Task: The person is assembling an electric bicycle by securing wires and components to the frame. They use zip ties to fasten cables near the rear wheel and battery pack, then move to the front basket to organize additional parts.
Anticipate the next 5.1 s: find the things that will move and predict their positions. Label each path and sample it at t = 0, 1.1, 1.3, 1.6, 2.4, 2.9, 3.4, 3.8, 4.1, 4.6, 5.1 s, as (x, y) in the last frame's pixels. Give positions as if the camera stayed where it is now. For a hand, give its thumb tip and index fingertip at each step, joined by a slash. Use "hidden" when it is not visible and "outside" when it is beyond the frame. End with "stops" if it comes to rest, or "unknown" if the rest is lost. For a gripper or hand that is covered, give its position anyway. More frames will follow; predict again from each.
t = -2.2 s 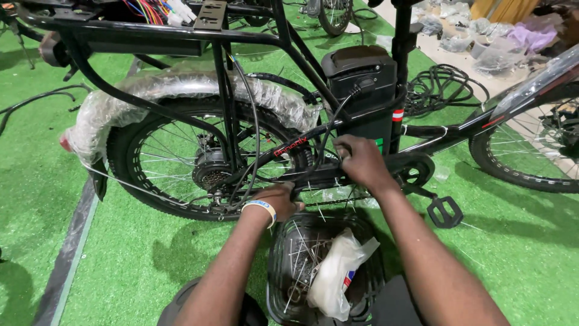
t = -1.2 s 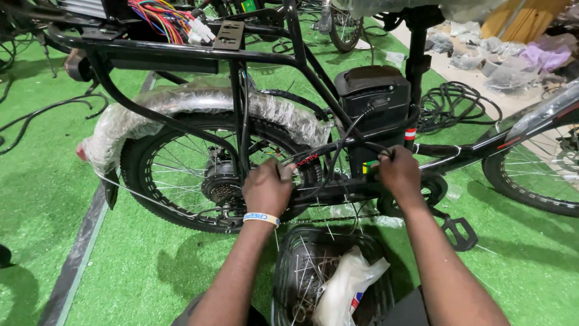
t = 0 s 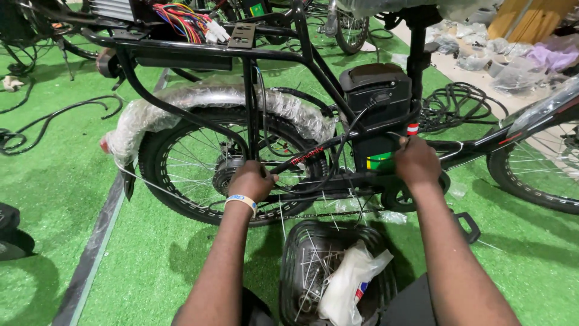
silver controller box with colored wires: (113, 9) (113, 9) (113, 9) (113, 9) (113, 9) (113, 9) (123, 28) (142, 21) outside outside outside
black cable bundle: (344, 139) (275, 172) (269, 172) (273, 154) (275, 133) (276, 146) (275, 139) (283, 136) (284, 111) (318, 93) (337, 110)
left hand: (274, 177)/(265, 181) (252, 158)/(258, 146) (244, 139)/(244, 134) (263, 136)/(262, 128) (281, 145)/(281, 139) (200, 74)/(205, 52) (218, 84)/(225, 62) (227, 75)/(227, 56) (226, 42)/(228, 26) outside outside
right hand: (403, 140)/(405, 150) (291, 184)/(291, 170) (281, 187)/(280, 175) (286, 151)/(282, 149) (292, 98)/(289, 86) (276, 115)/(273, 98) (267, 122)/(270, 97) (282, 106)/(281, 94) (282, 102)/(278, 84) (306, 65)/(299, 53) (323, 104)/(318, 95)

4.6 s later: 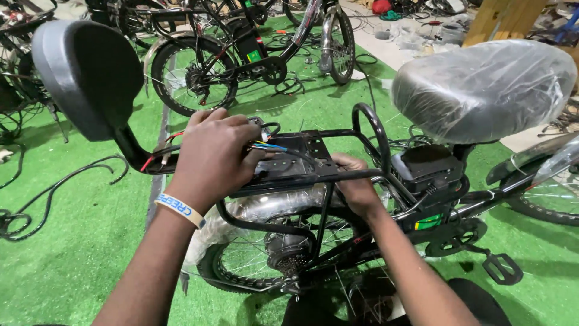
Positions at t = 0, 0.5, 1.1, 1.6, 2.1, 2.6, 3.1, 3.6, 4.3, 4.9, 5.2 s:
silver controller box with colored wires: (203, 149) (222, 139) (196, 157) (196, 157) hidden hidden hidden hidden hidden hidden hidden
black cable bundle: (339, 188) (351, 193) (335, 192) (341, 208) (358, 212) (357, 215) (355, 215) (350, 224) (340, 214) (350, 219) (344, 213)
left hand: (253, 153)/(254, 136) (250, 164)/(215, 144) (302, 185)/(307, 164) (279, 196)/(274, 189) (344, 212)/(338, 200) (343, 222)/(337, 205) (334, 215)/(339, 199) (370, 209)/(338, 198) (360, 198)/(344, 176) (323, 157)/(320, 149) (301, 187)/(303, 170)
right hand: (323, 172)/(315, 165) (339, 192)/(331, 185) (328, 198)/(329, 190) (370, 221)/(364, 227) (358, 226)/(356, 218) (372, 257)/(374, 256) (361, 224)/(358, 229) (367, 227)/(367, 232) (364, 209)/(363, 198) (361, 202)/(361, 187) (363, 198)/(361, 202)

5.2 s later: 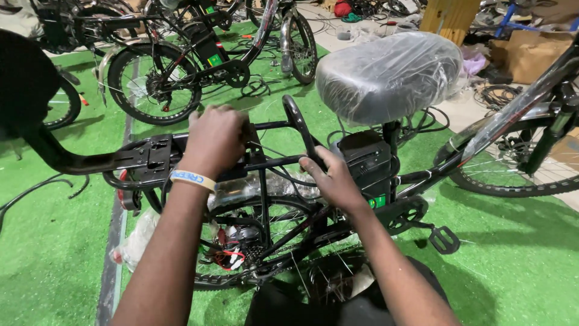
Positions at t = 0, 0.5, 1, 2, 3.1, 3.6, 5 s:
black cable bundle: (285, 176) (310, 177) (305, 176) (292, 171) (302, 179) (282, 193) (253, 202)
white zip tie: hidden hidden hidden hidden hidden (363, 255) (315, 239)
left hand: (243, 147)/(246, 129) (297, 168)/(293, 151) (291, 158)/(288, 144) (318, 172)/(317, 164) (315, 179)/(326, 174) (302, 192)/(313, 191) (291, 213)/(288, 216)
right hand: (302, 160)/(301, 165) (334, 155)/(338, 143) (335, 176)/(322, 191) (326, 171)/(319, 178) (323, 306)/(323, 299) (362, 236)/(359, 241) (309, 239)/(300, 237)

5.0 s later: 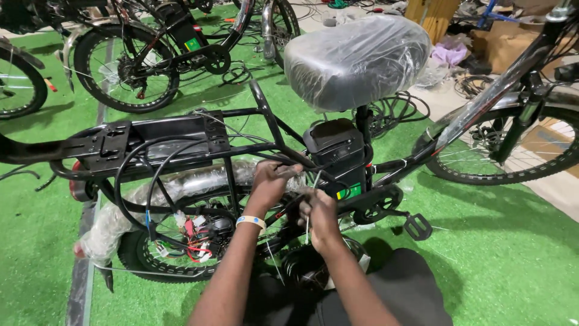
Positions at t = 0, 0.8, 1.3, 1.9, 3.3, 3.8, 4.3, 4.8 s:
black cable bundle: (267, 158) (284, 134) (282, 126) stops
white zip tie: (312, 197) (312, 187) (302, 175) (301, 161) (322, 140) (321, 140) (320, 138) (320, 143)
left hand: (297, 173)/(293, 175) (305, 144)/(291, 141) (307, 137)/(295, 144) (306, 135)/(298, 121) (309, 138)/(303, 125) (310, 140)/(301, 132) (308, 141)/(298, 128) (304, 138)/(305, 126)
right hand: (307, 196)/(300, 193) (330, 156)/(317, 166) (303, 149)/(302, 150) (300, 144)/(300, 143) (325, 140)/(331, 130) (327, 136)/(328, 128) (330, 138)/(330, 134) (333, 146)/(333, 151)

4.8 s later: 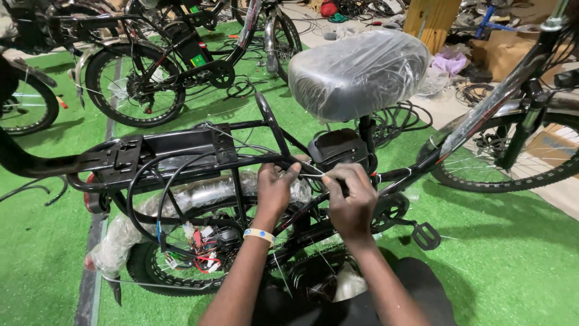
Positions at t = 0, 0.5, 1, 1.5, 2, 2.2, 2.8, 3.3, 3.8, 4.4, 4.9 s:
white zip tie: (312, 171) (312, 161) (300, 173) (312, 167) (311, 171) (311, 170) (311, 174) (307, 173) (323, 163) (298, 166) (308, 180)
left hand: (296, 170)/(295, 159) (295, 173)/(292, 162) (296, 172)/(290, 178) (296, 174)/(287, 180) (295, 173)/(285, 181) (292, 173)/(284, 179) (310, 179)/(301, 179) (306, 188)/(305, 196) (312, 191)/(303, 191) (302, 180)/(294, 190) (300, 182)/(301, 184)
right hand: (325, 172)/(325, 176) (330, 149)/(329, 147) (306, 192)/(298, 192) (346, 148)/(348, 148) (345, 142)/(347, 141) (348, 147)/(353, 142) (312, 179)/(306, 172) (316, 176)/(309, 175) (334, 153)/(322, 159) (333, 166)/(343, 132) (316, 185)/(314, 176)

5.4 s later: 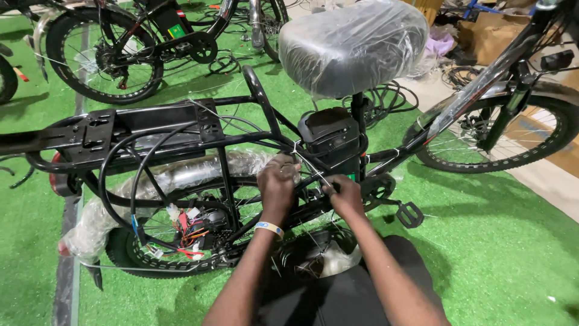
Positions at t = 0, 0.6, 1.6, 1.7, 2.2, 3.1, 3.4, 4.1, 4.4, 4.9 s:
black cable bundle: (270, 143) (270, 150) (274, 146) (274, 145) (266, 148) (259, 148) (260, 150) (265, 161) (267, 157) (267, 154)
left hand: (301, 164)/(295, 165) (293, 170)/(286, 170) (304, 162)/(293, 169) (305, 163)/(294, 169) (291, 166)/(285, 169) (269, 163)/(265, 162) (270, 164)/(270, 170) (284, 173)/(276, 175) (287, 176)/(279, 177) (287, 172)/(281, 175)
right hand: (324, 188)/(325, 182) (310, 205)/(314, 207) (296, 192)/(300, 191) (296, 193)/(302, 192) (291, 197)/(307, 193) (295, 209)/(306, 199) (308, 211)/(315, 213) (315, 220)/(317, 217) (312, 213)/(318, 212) (309, 218)/(316, 214)

